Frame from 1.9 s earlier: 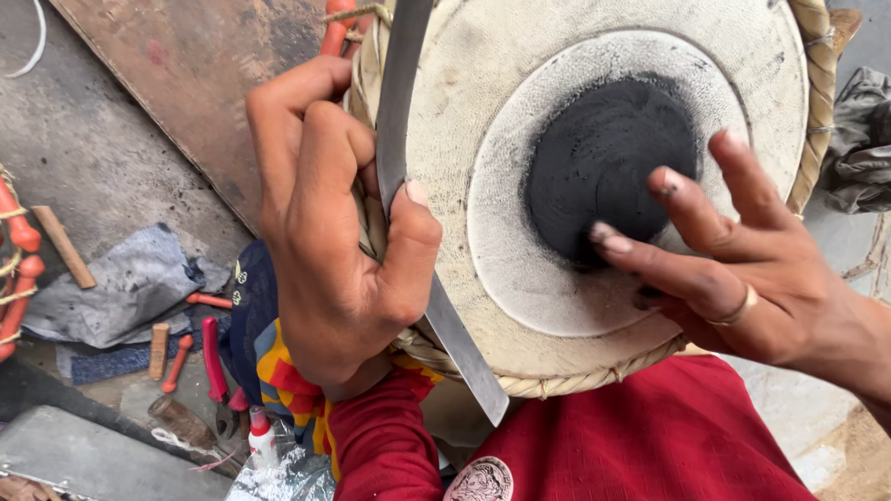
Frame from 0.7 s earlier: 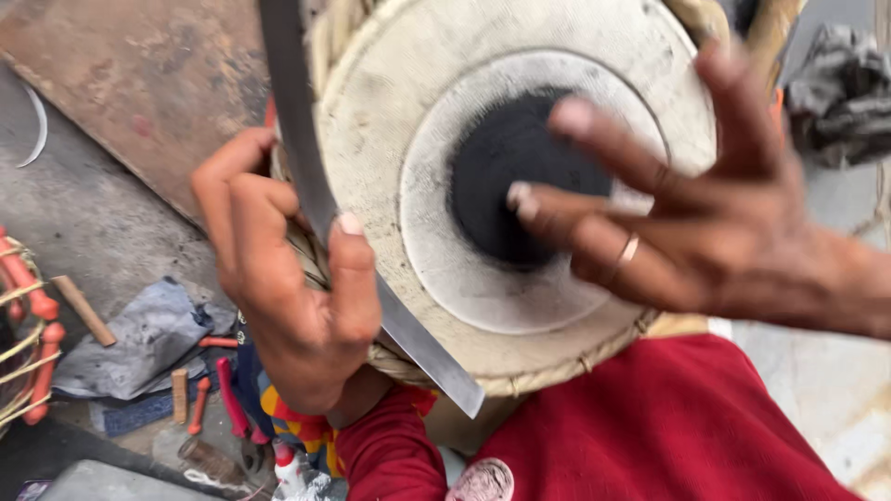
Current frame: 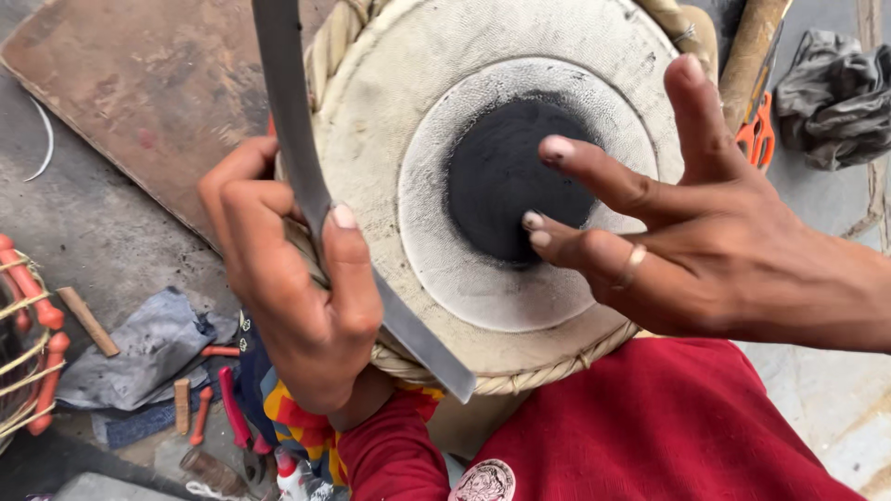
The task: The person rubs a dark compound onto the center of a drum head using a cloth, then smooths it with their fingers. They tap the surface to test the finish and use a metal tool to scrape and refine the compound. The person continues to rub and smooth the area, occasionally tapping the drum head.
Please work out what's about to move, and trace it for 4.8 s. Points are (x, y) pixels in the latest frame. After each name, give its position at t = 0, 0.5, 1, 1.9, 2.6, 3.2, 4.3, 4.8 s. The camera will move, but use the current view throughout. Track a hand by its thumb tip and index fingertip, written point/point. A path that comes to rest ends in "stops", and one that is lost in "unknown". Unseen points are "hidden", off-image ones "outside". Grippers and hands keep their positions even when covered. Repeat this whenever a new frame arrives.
hand drum with cream head and black center: (515, 178) (513, 176) (514, 174) (530, 157) (506, 166) (485, 184) (472, 171) (490, 174)
long flexible metal scraper strip: (315, 202) (333, 200) (351, 191) (177, 348) (296, 129) (334, 155) (345, 162) (350, 172)
left hand: (343, 218)/(310, 216) (357, 216)/(325, 219) (363, 210)/(336, 217) (204, 331)/(227, 324) (298, 198)/(259, 120) (320, 200)/(315, 121) (326, 213)/(331, 132) (328, 223)/(340, 146)
right hand: (600, 241)/(546, 219) (592, 209)/(559, 192) (599, 215)/(557, 215) (696, 88)/(674, 35) (569, 207)/(525, 185) (573, 242)/(548, 231) (574, 235)/(534, 222) (602, 201)/(585, 159)

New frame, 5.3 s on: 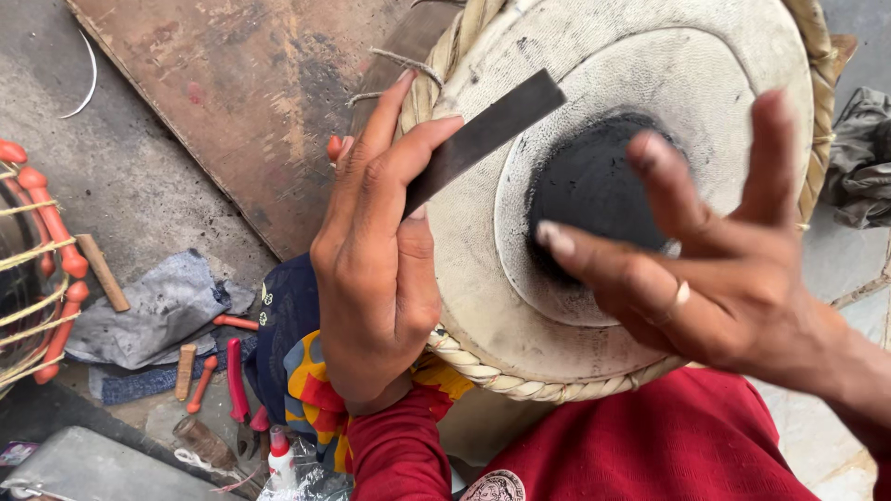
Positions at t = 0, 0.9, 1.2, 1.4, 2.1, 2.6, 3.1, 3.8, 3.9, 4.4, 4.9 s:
hand drum with cream head and black center: (610, 188) (681, 256) (614, 256) (595, 254) (523, 213) (560, 252) stops
long flexible metal scraper strip: (445, 164) (522, 267) (451, 326) (418, 349) (288, 176) (652, 453) (654, 367) (666, 351) (667, 350) (670, 350) (671, 340)
left hand: (405, 217)/(436, 138) (470, 290)/(487, 247) (427, 333)/(421, 314) (406, 344)/(395, 328) (296, 196)/(293, 162) (631, 476)/(589, 422) (639, 366)/(620, 369) (649, 361)/(630, 360) (649, 363)/(632, 362) (654, 360)/(634, 363) (652, 358)/(634, 355)
right hand: (606, 244)/(567, 226) (688, 341)/(682, 297) (746, 344)/(737, 260) (829, 146)/(756, 82) (661, 228)/(714, 121) (717, 386)/(753, 285) (698, 376)/(710, 299) (715, 350)/(790, 297) (719, 352)/(796, 301) (726, 349)/(752, 294) (719, 349)/(774, 298)

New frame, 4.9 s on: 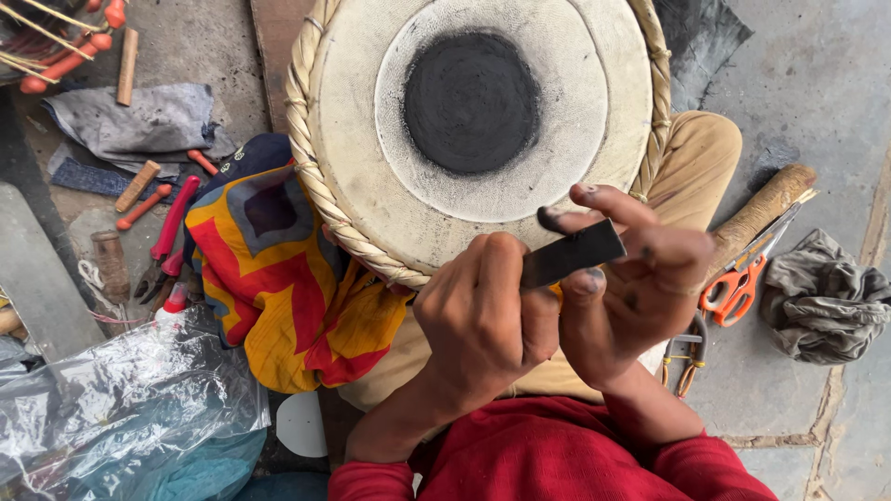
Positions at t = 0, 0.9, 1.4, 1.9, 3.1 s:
long flexible metal scraper strip: (550, 260) (551, 263) (557, 291) (547, 290) (486, 265)
left hand: (528, 270)/(515, 268) (528, 274)/(521, 260) (533, 294)/(520, 281) (555, 309)/(537, 263) (491, 269)/(464, 251)
right hand: (581, 267)/(642, 246) (592, 274)/(654, 239) (634, 311)/(597, 234) (678, 314)/(729, 243) (737, 119)/(732, 142)

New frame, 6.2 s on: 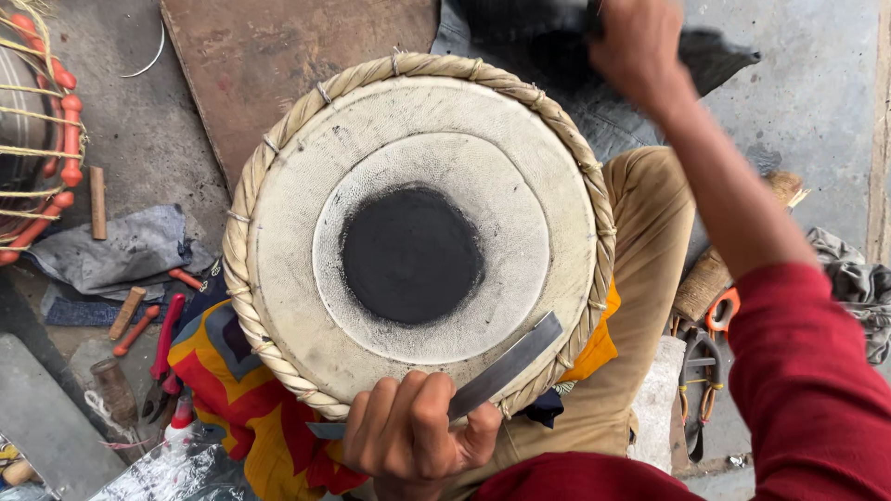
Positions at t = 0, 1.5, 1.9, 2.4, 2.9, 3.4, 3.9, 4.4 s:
long flexible metal scraper strip: (471, 394) (377, 186) (384, 208) (435, 247) (388, 182) (380, 178) (392, 214) (419, 267)
dark gray compound-stained sheet: (585, 49) (592, 135) stops
left hand: (475, 395)/(440, 384) (295, 297)/(265, 265) (312, 300)/(313, 268) (325, 359)/(335, 306) (281, 252)/(294, 225) (260, 232)/(281, 210) (295, 330)/(310, 277) (312, 383)/(334, 327)
right hand: (593, 30)/(601, 4) (525, 172)/(532, 170) (505, 204)/(529, 202) (581, 177)/(582, 193) (526, 200)/(508, 176) (504, 180)/(477, 164) (520, 209)/(476, 196) (552, 225)/(484, 245)

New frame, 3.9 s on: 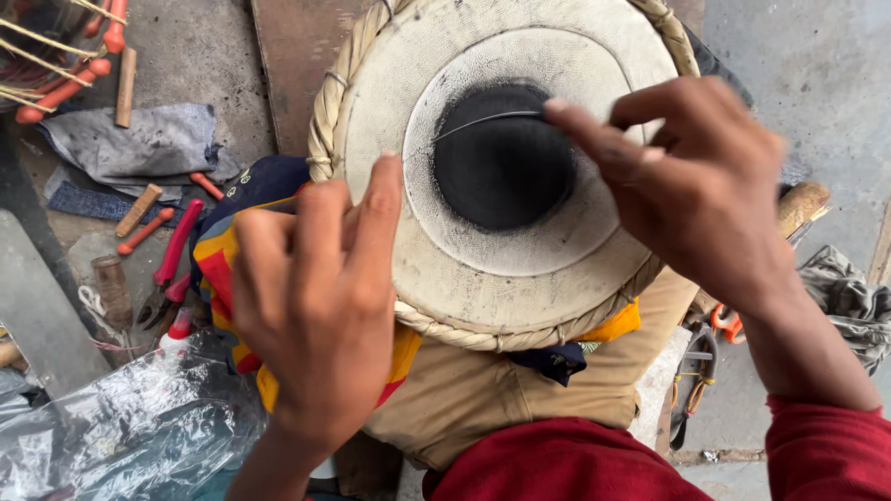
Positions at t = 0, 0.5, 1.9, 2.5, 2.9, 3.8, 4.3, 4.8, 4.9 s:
long flexible metal scraper strip: (480, 121) (489, 189) (495, 209) (497, 220) (480, 204) (705, 142) (699, 138) (623, 140) (620, 132)
left hand: (362, 223)/(391, 167) (360, 289)/(398, 231) (398, 334)/(430, 264) (396, 317)/(432, 262) (391, 279)/(411, 239) (568, 307)/(576, 284) (563, 325)/(579, 289) (540, 311)/(548, 291) (541, 310)/(548, 294)
right hand: (598, 149)/(565, 122) (622, 174)/(555, 180) (626, 172)/(542, 181) (638, 205)/(567, 201) (620, 191)/(550, 178) (626, 261)/(596, 238) (753, 156)/(692, 130) (682, 15)/(665, 25) (675, 26)/(659, 41)

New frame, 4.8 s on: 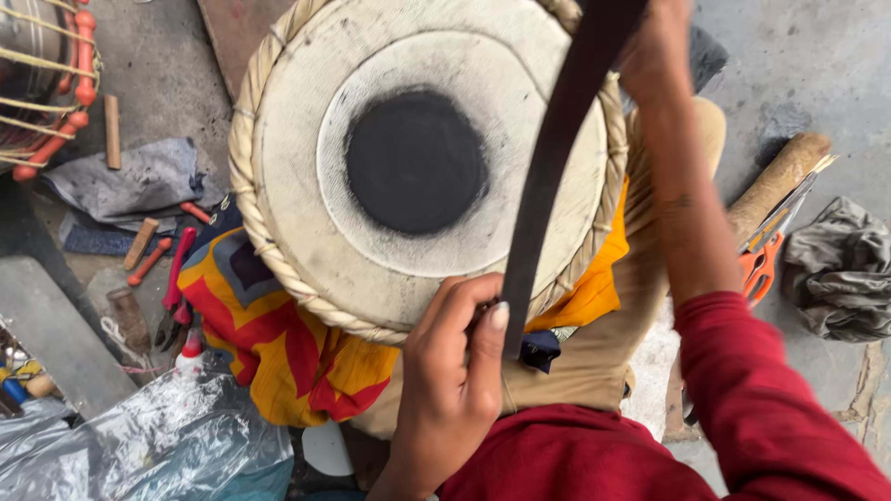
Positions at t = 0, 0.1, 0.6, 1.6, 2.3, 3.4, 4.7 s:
long flexible metal scraper strip: (560, 125) (556, 117) (541, 109) (318, 22) (321, 17) outside (321, 69)
left hand: (496, 306)/(505, 285) (497, 306)/(505, 288) (460, 324)/(467, 304) (348, 158)/(343, 144) (358, 156)/(357, 140) (355, 158)/(358, 141) (274, 128)/(281, 110)
right hand: outside outside/(631, 4) outside (606, 13)/(614, 13) (615, 12)/(624, 7) (619, 35)/outside (729, 106)/(702, 23)

